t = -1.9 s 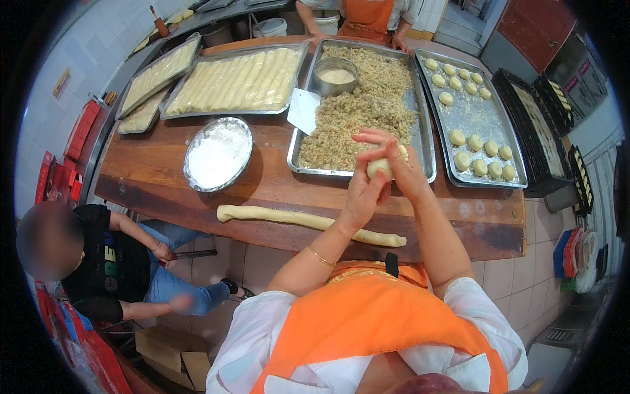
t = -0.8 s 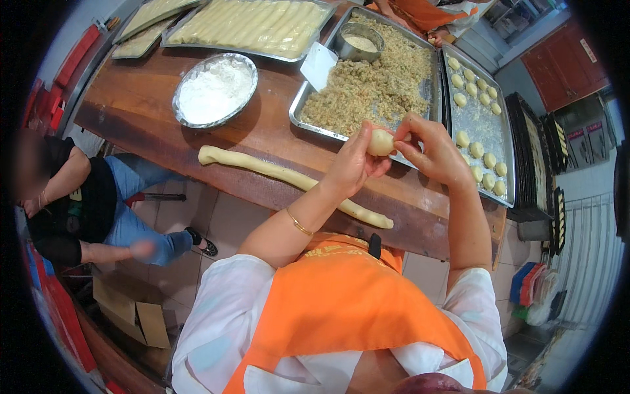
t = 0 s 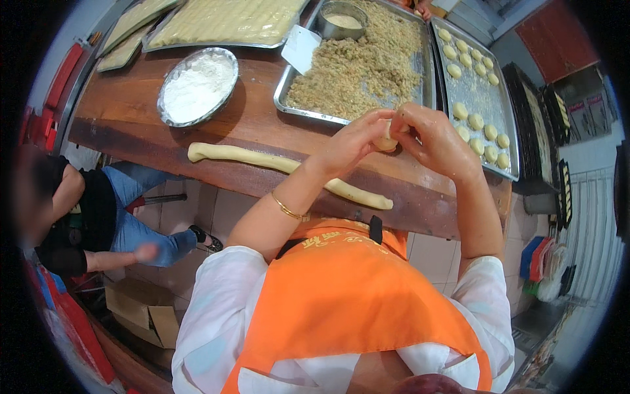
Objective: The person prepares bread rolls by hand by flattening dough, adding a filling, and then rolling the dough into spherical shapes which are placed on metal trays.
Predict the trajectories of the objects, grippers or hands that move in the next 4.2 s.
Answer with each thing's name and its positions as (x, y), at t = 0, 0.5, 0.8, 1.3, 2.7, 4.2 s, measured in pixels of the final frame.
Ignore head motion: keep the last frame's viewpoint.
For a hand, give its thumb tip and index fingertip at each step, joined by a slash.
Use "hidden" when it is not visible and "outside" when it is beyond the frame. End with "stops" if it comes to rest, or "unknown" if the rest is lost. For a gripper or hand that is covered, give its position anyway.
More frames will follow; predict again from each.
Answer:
round filled dough bun: (387, 137) (358, 171) (350, 170) (336, 169) (356, 158) (457, 90)
left hand: (388, 120)/(399, 115) (369, 178)/(380, 159) (395, 152)/(390, 144) (382, 154)/(384, 139) (374, 151)/(374, 145) (357, 150)/(360, 146)
right hand: (400, 138)/(405, 131) (395, 183)/(395, 172) (425, 189)/(429, 179) (423, 200)/(424, 193) (389, 174)/(399, 150) (467, 84)/(473, 78)

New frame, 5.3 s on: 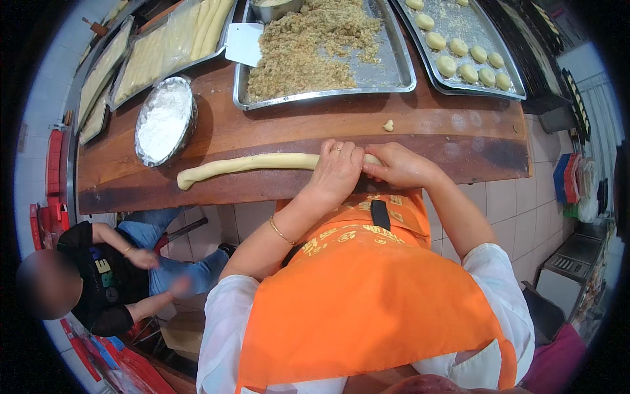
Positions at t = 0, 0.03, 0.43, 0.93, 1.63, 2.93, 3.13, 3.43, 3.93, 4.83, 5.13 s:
long dough rope: (283, 161) (284, 160) (278, 161) (274, 162) (274, 162) (258, 172) (261, 174) (263, 173) (260, 174) (248, 178) (248, 178)
dough piece wrapper: hidden hidden (388, 161) (404, 140) (391, 145) (388, 140) (388, 140) (378, 143) (382, 134) (386, 134) (386, 140)
left hand: (357, 165)/(359, 158) (357, 164)/(360, 158) (362, 166)/(362, 157) (384, 126)/(391, 117) (370, 140)/(382, 134) (235, 159)/(235, 147) (350, 171)/(353, 151) (354, 178)/(360, 154) (350, 171)/(353, 160) (379, 123)/(394, 114) (423, 151)/(443, 128)
right hand: (364, 168)/(370, 162) (365, 167)/(372, 162) (393, 158)/(386, 162) (408, 151)/(410, 137) (426, 159)/(424, 151) (358, 173)/(358, 156) (399, 146)/(405, 136) (385, 143)/(389, 133) (354, 169)/(359, 157) (388, 131)/(391, 125) (459, 151)/(459, 141)

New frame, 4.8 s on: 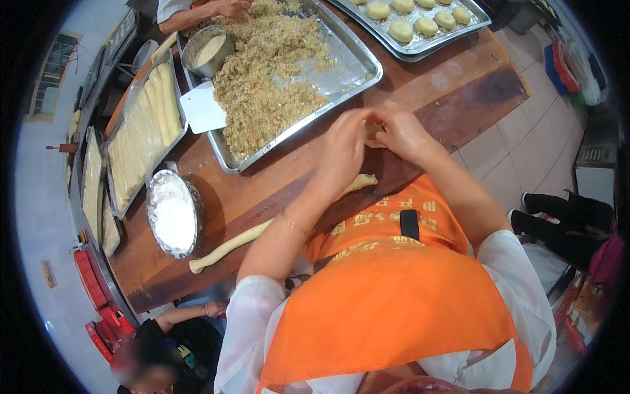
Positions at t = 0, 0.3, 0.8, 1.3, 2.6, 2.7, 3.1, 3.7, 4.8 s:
dough piece wrapper: (373, 135) (376, 140) (380, 149) (379, 150) (292, 184) (287, 185) (281, 189) (291, 186) (284, 168)
lump of filling: hidden hidden hidden hidden hidden hidden hidden (280, 72) (276, 58)
left hand: (362, 128)/(372, 112) (417, 130)/(425, 97) (411, 129)/(415, 92) (408, 116)/(402, 83) (289, 183)/(292, 175) (284, 185)/(286, 176) (281, 192)/(277, 170) (290, 185)/(290, 162) (280, 157)/(283, 142)
right hand: (375, 128)/(375, 120) (451, 113)/(447, 102) (444, 83)/(437, 69) (419, 78)/(410, 68) (342, 92)/(338, 83) (319, 97)/(315, 89) (271, 115)/(256, 91) (263, 56)/(264, 68) (269, 36)/(260, 57)

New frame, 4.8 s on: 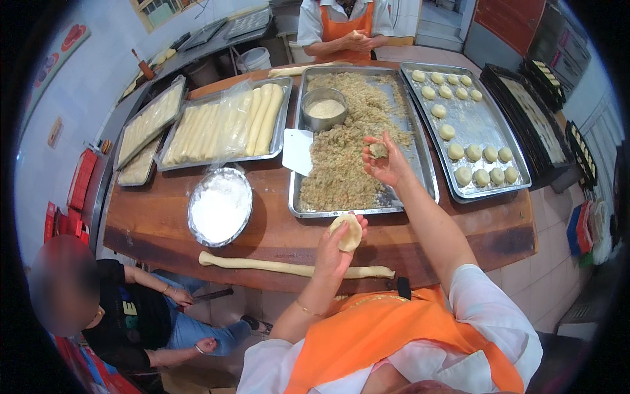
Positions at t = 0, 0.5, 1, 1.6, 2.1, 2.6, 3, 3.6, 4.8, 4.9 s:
dough piece wrapper: (345, 232) (349, 183) (354, 171) (354, 167) (356, 184) (355, 175) (355, 184) (357, 185) (366, 188) (370, 190)
lump of filling: (378, 150) (368, 154) (363, 159) (357, 166) (357, 183) (355, 175) hidden hidden (367, 185) (371, 187)
left hand: (346, 223)/(352, 213) (343, 172)/(350, 168) (351, 166)/(358, 162) (335, 155)/(357, 150) (336, 166)/(348, 166) (336, 166)/(351, 162) (343, 170)/(351, 171) (344, 170)/(355, 172) (346, 176)/(365, 167) (351, 177)/(371, 168)
right hand: (384, 131)/(368, 141) (365, 156)/(360, 145) (362, 184)/(358, 166) (362, 176)/(361, 162) (359, 180)/(355, 158) (369, 166)/(369, 141) (353, 189)/(347, 165) (353, 189)/(342, 169) (355, 205)/(351, 169) (356, 202)/(353, 171)

